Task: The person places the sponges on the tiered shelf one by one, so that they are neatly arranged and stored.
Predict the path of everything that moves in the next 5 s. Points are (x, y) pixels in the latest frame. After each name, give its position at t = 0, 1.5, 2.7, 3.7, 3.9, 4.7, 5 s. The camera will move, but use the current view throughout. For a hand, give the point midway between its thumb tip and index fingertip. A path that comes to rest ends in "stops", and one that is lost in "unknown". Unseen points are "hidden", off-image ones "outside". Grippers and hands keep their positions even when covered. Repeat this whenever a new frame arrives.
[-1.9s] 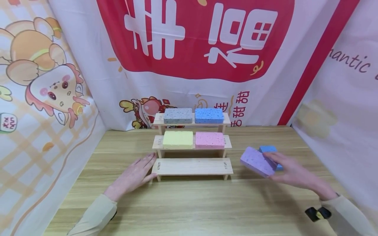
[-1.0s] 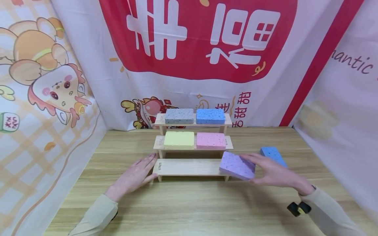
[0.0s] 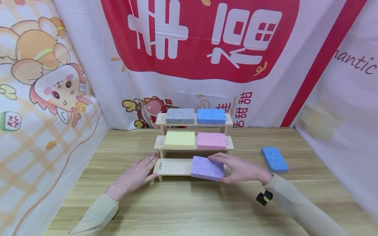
purple sponge: (208, 168) (182, 166) stops
right hand: (211, 168) (185, 165) (182, 164) (195, 164) (201, 166) (230, 161) (242, 154)

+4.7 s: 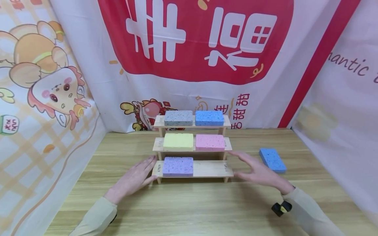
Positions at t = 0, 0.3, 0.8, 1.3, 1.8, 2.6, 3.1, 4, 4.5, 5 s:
blue sponge: (273, 160) (273, 160) (273, 160) (272, 160) (271, 160) (270, 160) (266, 161) (258, 164) (255, 168) (246, 170)
right hand: (228, 161) (240, 155) (257, 153) (266, 156) (270, 159) (269, 160) (265, 161) (256, 163) (253, 168) (245, 170)

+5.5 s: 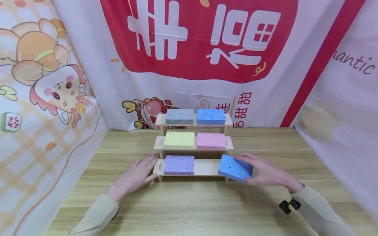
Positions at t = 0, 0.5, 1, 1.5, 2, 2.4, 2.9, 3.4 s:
blue sponge: (236, 168) (225, 168) (218, 168) (214, 168) (213, 168) (213, 167) (212, 167) hidden
right hand: (235, 169) (225, 167) (217, 167) (212, 167) stops

